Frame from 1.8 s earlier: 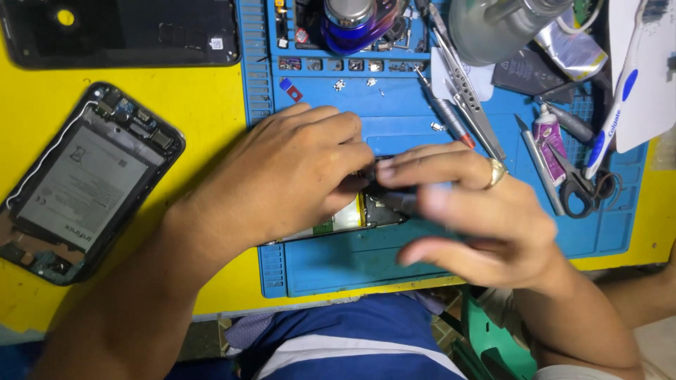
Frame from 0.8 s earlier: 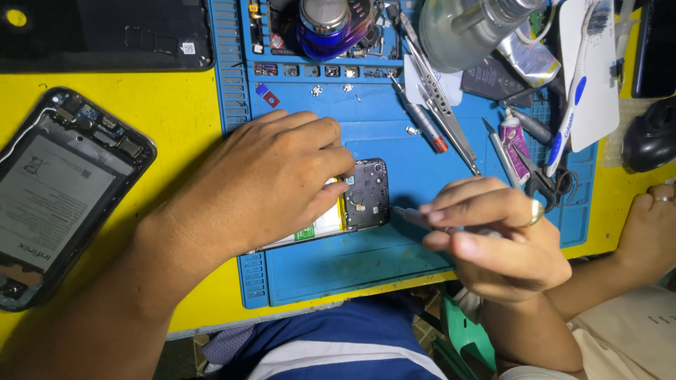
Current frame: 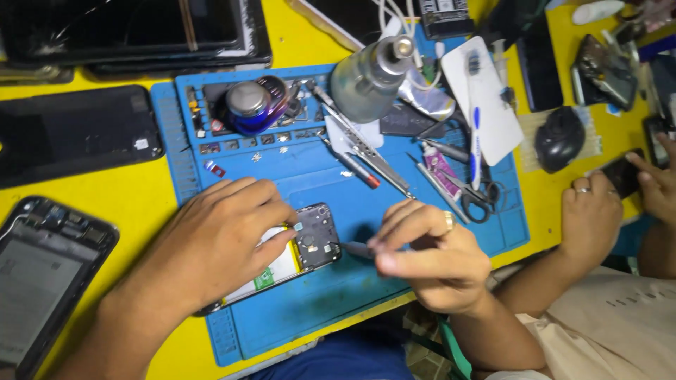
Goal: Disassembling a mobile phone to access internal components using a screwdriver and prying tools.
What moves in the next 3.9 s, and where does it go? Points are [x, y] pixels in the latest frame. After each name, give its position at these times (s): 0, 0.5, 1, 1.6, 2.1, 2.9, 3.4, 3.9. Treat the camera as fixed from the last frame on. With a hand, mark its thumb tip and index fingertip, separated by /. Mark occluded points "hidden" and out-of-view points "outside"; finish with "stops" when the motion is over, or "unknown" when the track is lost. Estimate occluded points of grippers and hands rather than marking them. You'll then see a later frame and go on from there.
opened phone with yellow-edged battery: [270, 262] [272, 261] [273, 256] [272, 257] [271, 259] [257, 243] [264, 250] [265, 247]
grey precision screwdriver: [380, 255] [387, 249] [389, 244] [381, 252] [378, 257] [393, 252] [388, 259] [387, 256]
left hand: [286, 235]/[288, 225] [293, 234]/[295, 220] [294, 234]/[293, 218] [296, 234]/[293, 218] [297, 237]/[288, 225] [330, 234]/[325, 259] [317, 211]/[312, 224] [332, 253]/[317, 249]
right hand: [394, 259]/[380, 261] [401, 252]/[388, 248] [408, 247]/[420, 220] [376, 262]/[387, 263] [381, 294]/[393, 263] [411, 255]/[408, 253] [402, 261]/[421, 247] [401, 257]/[410, 246]

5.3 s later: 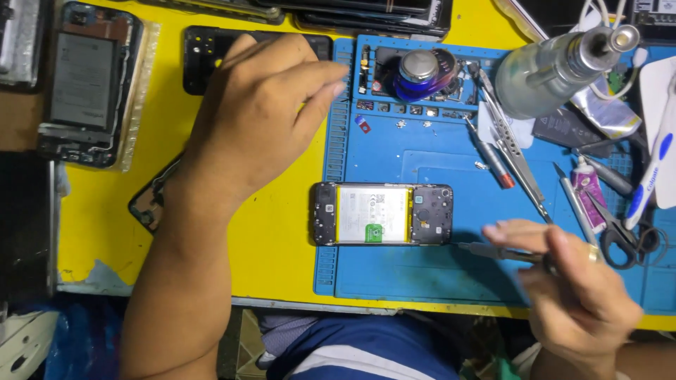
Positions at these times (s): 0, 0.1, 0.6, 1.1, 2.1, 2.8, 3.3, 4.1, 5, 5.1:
grey precision screwdriver: [507, 253] [498, 265] [497, 263] [468, 266] [459, 262] [463, 243] [456, 249] [470, 244] [536, 254] [550, 248]
black plastic motherboard cover: [431, 214] [431, 214] [438, 215] [435, 214] [434, 213] [434, 210] [435, 211] [441, 202] [435, 215] [435, 217]
left hand: [333, 83]/[340, 80] [364, 118]/[368, 115] [413, 225]/[404, 219] [410, 226]/[403, 218] [408, 228]/[404, 216] [404, 226]/[404, 218] [411, 230]/[402, 220] [408, 228]/[401, 230] [362, 257]/[380, 196] [367, 254]/[385, 193]
right hand: [521, 265]/[559, 234] [485, 297]/[522, 269] [517, 275]/[548, 260] [444, 276]/[474, 274] [439, 302]/[469, 269] [480, 255]/[507, 231] [457, 254]/[476, 251] [459, 280]/[495, 236] [552, 264]/[638, 253] [573, 257]/[657, 241]

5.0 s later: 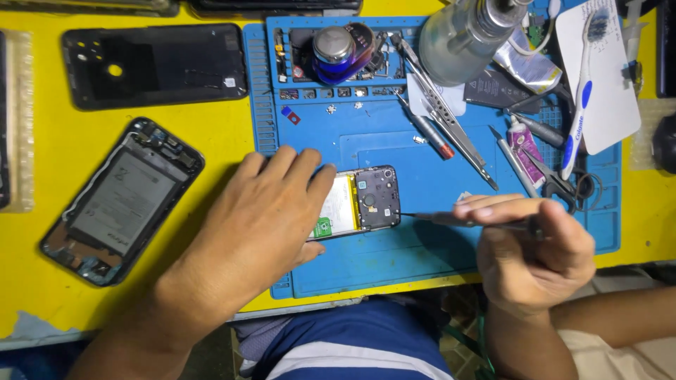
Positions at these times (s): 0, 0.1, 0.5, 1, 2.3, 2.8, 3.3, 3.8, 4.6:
opened phone with yellow-edged battery: [330, 206] [332, 207] [281, 202] [153, 84] [374, 221] [364, 243] stops
grey precision screwdriver: [473, 221] [488, 212] [503, 200] [504, 206] hidden [405, 227] [416, 231] [467, 197] [472, 188]
black plastic motherboard cover: [377, 197] [377, 199] [333, 176] [217, 51] [380, 161] [355, 189] stops
left hand: [314, 252]/[318, 187] [317, 248]/[322, 184] [279, 250]/[276, 169] [125, 93]/[123, 61] [353, 259]/[360, 239] [239, 169]/[245, 170] [261, 139]/[245, 144] [260, 143]/[249, 158] [188, 58]/[193, 68]
right hand: [492, 227]/[559, 206] [511, 216]/[578, 190] [531, 199]/[585, 170] [530, 201]/[581, 169] [406, 240]/[409, 251] [394, 253]/[391, 266] [389, 270]/[392, 248] [435, 224]/[435, 204] [440, 203]/[443, 203]

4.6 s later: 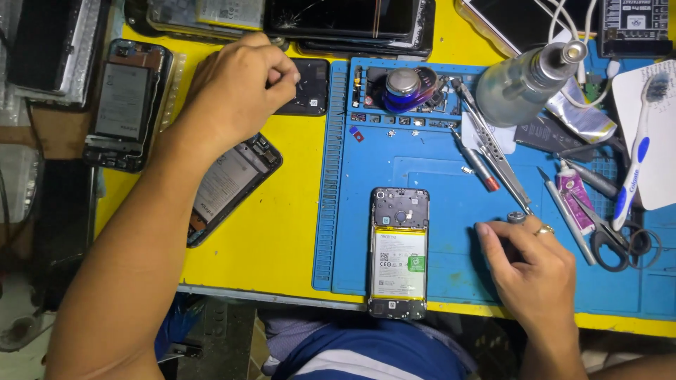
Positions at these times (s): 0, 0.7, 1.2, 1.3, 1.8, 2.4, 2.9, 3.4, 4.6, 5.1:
grey precision screwdriver: [515, 220] [515, 220] [512, 221] [500, 221] [450, 212] [488, 133] [482, 137] [468, 145] [452, 183] [452, 183]
black plastic motherboard cover: [400, 208] [405, 209] [410, 209] [411, 208] [404, 207] [312, 93] [283, 90] stops
left hand: [290, 79]/[290, 87] [384, 229]/[391, 196] [382, 220]/[382, 203] [385, 219]/[385, 202] [388, 228]/[402, 187] [308, 122]/[306, 70] [300, 112]/[294, 83] [392, 221]/[395, 188] [380, 170]/[358, 165] [381, 168]/[361, 160]
right hand: [482, 230]/[484, 231] [482, 230]/[483, 230] [478, 233]/[481, 227] [463, 239]/[471, 224] [426, 232]/[426, 214] [458, 163]/[455, 149] [465, 164]/[463, 148] [468, 170]/[463, 157] [415, 241]/[415, 234] [415, 232]/[417, 231]

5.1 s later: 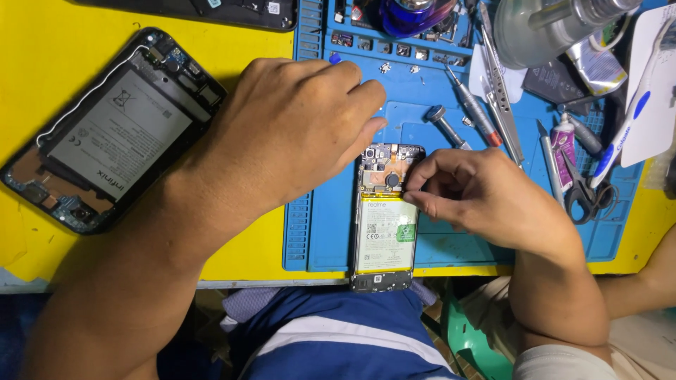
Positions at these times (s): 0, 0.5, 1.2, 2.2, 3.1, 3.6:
left hand: [380, 121]/[355, 110] [370, 107]/[345, 129] [383, 127]/[348, 128] [388, 148]/[374, 133] [414, 252]/[423, 233] [391, 253]/[407, 215]
right hand: [409, 199]/[410, 197] [411, 201]/[413, 196] [412, 207]/[416, 204] [419, 208]/[417, 205] [487, 127]/[484, 130] [485, 129]/[485, 132]

